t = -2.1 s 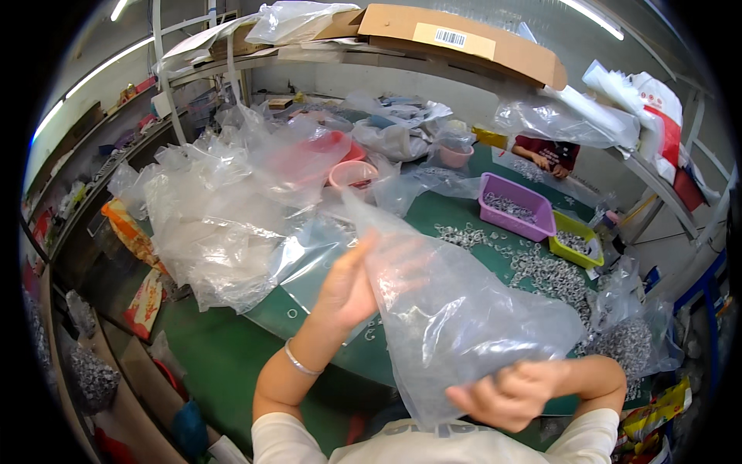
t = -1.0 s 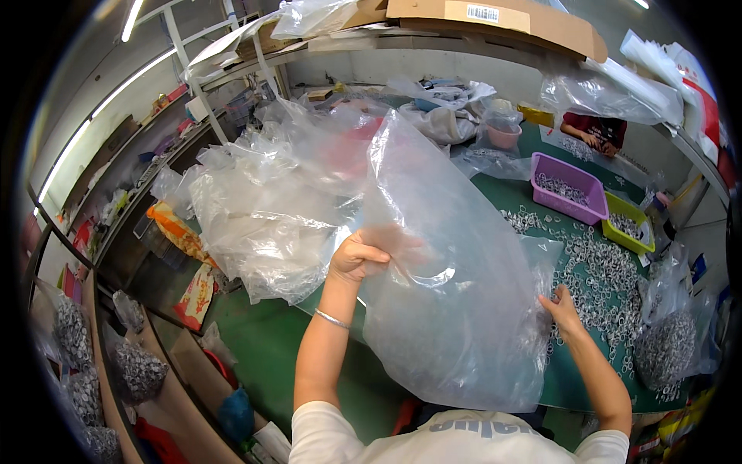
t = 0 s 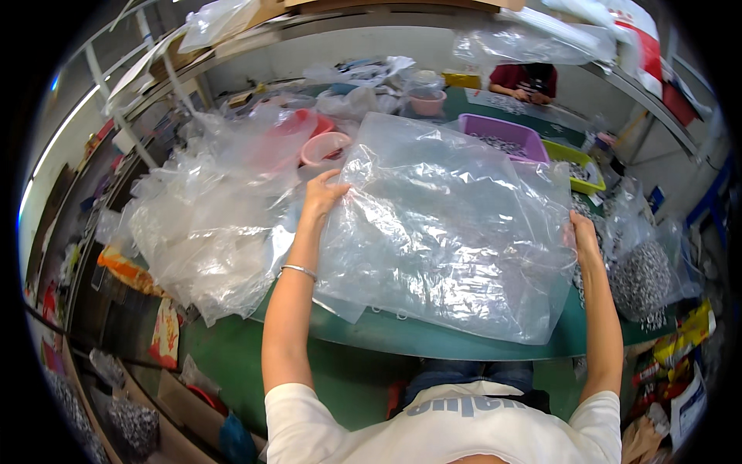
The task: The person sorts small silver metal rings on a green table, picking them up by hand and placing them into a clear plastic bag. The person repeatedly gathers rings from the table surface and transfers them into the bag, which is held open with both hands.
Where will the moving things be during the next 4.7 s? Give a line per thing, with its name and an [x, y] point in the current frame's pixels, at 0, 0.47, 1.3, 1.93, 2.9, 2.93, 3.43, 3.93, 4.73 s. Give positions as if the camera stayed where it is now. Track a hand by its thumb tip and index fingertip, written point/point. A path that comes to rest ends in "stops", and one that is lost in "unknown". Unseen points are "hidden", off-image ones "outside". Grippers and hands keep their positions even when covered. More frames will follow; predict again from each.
large translucent plastic bag: [446, 230] [517, 238] [565, 222] [576, 226] [565, 217] [566, 215] [556, 212] [540, 207] [533, 239]
crinkled clear plastic bag: [643, 273] [643, 273] [643, 273] [641, 263] [647, 261] [647, 260] [646, 270] [646, 270] [623, 277]
bunch of silver metal rings: [641, 281] [641, 281] [641, 281] [641, 273] [653, 268] [653, 267] [653, 277] [653, 277] [633, 283]
left hand: [349, 189]/[341, 172] [530, 234]/[503, 188] [553, 292]/[551, 254] [588, 231]/[584, 220] [614, 203]/[607, 193] [618, 206]/[611, 197] [637, 264]/[637, 249] [635, 281]/[639, 266] [603, 317]/[595, 325]
right hand: [570, 210]/[568, 222] [610, 222]/[600, 207] [622, 276]/[624, 263] [644, 280]/[647, 268] [615, 289]/[611, 288] [613, 288]/[609, 287] [578, 283]/[572, 272] [542, 266]/[534, 260] [602, 237]/[594, 230]

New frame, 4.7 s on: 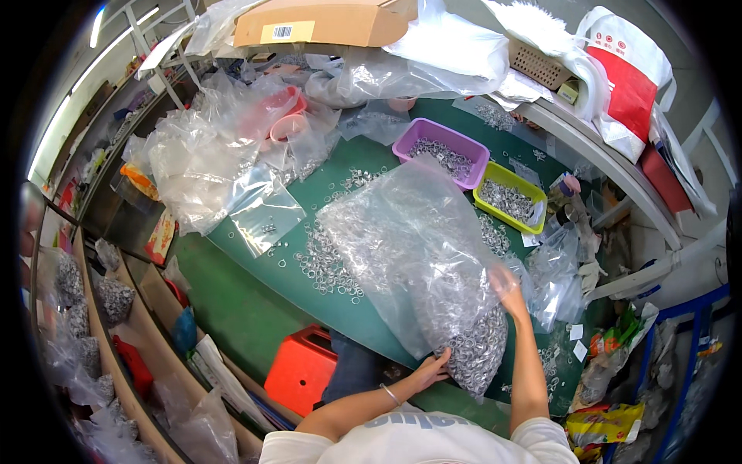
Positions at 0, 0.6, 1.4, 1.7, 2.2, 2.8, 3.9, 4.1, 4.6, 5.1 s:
large translucent plastic bag: [412, 249] [413, 247] [397, 209] [400, 214] [402, 224] [398, 210] [406, 210] [402, 210] [404, 229] [414, 235]
crinkled clear plastic bag: [466, 325] [456, 327] [399, 229] [396, 222] [385, 222] [398, 206] [417, 166] [417, 165] [421, 181] [463, 171]
bunch of silver metal rings: [471, 336] [462, 335] [403, 234] [399, 224] [399, 226] [401, 219] [415, 207] [412, 207] [409, 219] [419, 215]
left hand: [449, 350]/[453, 354] [458, 358]/[454, 341] [412, 263]/[389, 241] [405, 254]/[380, 236] [388, 270]/[395, 296] [416, 184]/[418, 214] [414, 107]/[417, 124] [419, 95]/[423, 117] [443, 108]/[444, 142] [485, 79]/[482, 119]
right hand: [488, 279]/[490, 268] [491, 290]/[487, 289] [455, 226]/[443, 225] [452, 234]/[439, 231] [452, 219]/[440, 219] [410, 272]/[425, 268] [429, 222]/[425, 234] [449, 202]/[441, 217] [450, 250]/[461, 247] [452, 240]/[454, 229]

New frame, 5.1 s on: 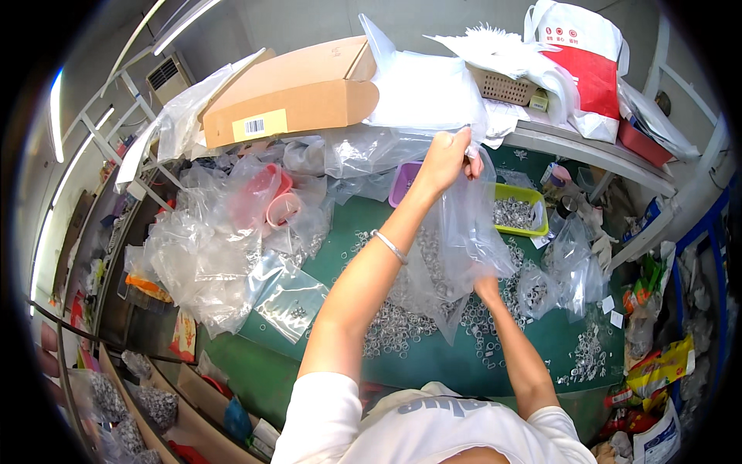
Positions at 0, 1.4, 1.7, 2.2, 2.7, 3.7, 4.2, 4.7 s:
large translucent plastic bag: [435, 278] [444, 262] [444, 268] [435, 267] [396, 248] [409, 263] [406, 242] [402, 234]
crinkled clear plastic bag: [470, 220] [222, 234] [218, 231] [230, 239] stops
bunch of silver metal rings: [435, 261] [422, 266] [422, 266] [422, 266] [400, 247] [419, 272] [408, 253] [401, 262]
left hand: [465, 129]/[473, 169] [140, 252]/[150, 268] [182, 259]/[188, 266] [411, 307]/[394, 290] [414, 270]/[391, 260] [389, 273]/[384, 265] [354, 237]/[355, 234] [327, 222]/[320, 233]
right hand: [470, 271]/[469, 260] [500, 274]/[494, 276] [492, 289]/[494, 287] [482, 298]/[483, 297] [445, 239]/[443, 246] [441, 246]/[456, 234] [448, 214]/[445, 216] [475, 219]/[467, 220]

